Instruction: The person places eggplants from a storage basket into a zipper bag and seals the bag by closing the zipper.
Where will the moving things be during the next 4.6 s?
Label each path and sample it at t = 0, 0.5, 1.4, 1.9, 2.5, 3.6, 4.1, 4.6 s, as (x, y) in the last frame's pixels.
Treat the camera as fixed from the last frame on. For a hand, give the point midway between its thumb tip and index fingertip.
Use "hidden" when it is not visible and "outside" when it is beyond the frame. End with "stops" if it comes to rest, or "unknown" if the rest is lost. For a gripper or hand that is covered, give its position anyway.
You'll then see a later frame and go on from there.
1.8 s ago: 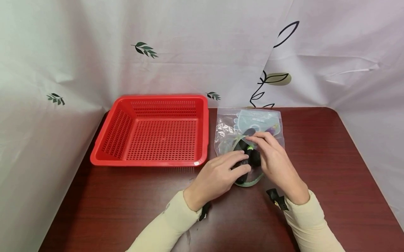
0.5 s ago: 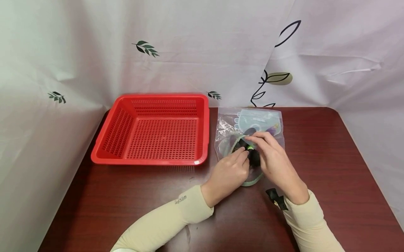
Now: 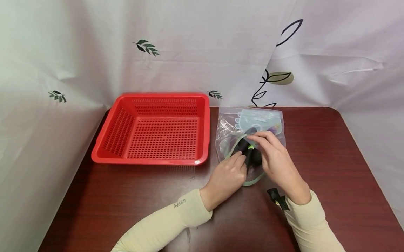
clear zipper bag with green seal: (251, 142) (250, 142) (250, 145) (251, 146) (252, 145) (255, 139) (259, 138) (258, 140)
dark eggplant with green stem: (248, 162) (246, 166) (246, 166) (246, 166) (248, 164) (243, 144) (239, 137) (234, 142)
left hand: (241, 164) (237, 171) (215, 173) (210, 175) (206, 175) (207, 146) (204, 132) (210, 137)
right hand: (253, 142) (254, 143) (257, 162) (269, 184) (289, 179) (318, 143) (321, 131) (315, 132)

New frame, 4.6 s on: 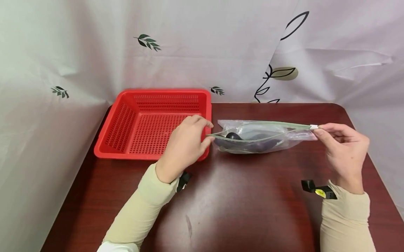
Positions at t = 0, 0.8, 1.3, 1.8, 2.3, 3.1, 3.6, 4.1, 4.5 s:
clear zipper bag with green seal: (260, 137) (267, 139) (270, 140) stops
left hand: (211, 133) (279, 139) (305, 128) (307, 128) (309, 132) (299, 129) (293, 127) (288, 128) (285, 128)

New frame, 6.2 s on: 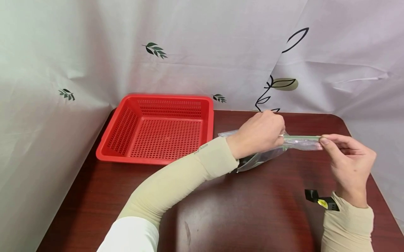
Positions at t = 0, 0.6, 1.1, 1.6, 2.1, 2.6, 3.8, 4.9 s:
clear zipper bag with green seal: (269, 150) (270, 148) (270, 148) (271, 146) (272, 143) (271, 143) (272, 141) (273, 139)
left hand: (273, 135) (269, 135) (267, 134) (263, 134) (259, 133) (253, 133) (242, 132) (237, 132)
right hand: (325, 139) (326, 140) (327, 140) (329, 140) (332, 139) (332, 138) (334, 138) (336, 138)

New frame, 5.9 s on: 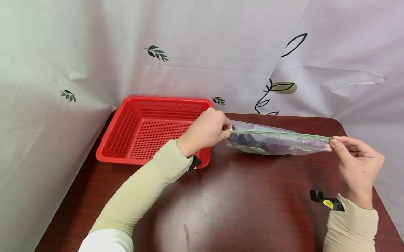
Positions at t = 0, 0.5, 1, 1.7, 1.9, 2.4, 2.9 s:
clear zipper bag with green seal: (273, 141) (273, 140) (272, 143) (267, 155) (267, 157) (265, 164) (266, 167)
left hand: (228, 132) (226, 132) (225, 142) (229, 179) (229, 187) (228, 206) (229, 208)
right hand: (336, 140) (335, 139) (334, 146) (326, 179) (325, 188) (319, 206) (317, 214)

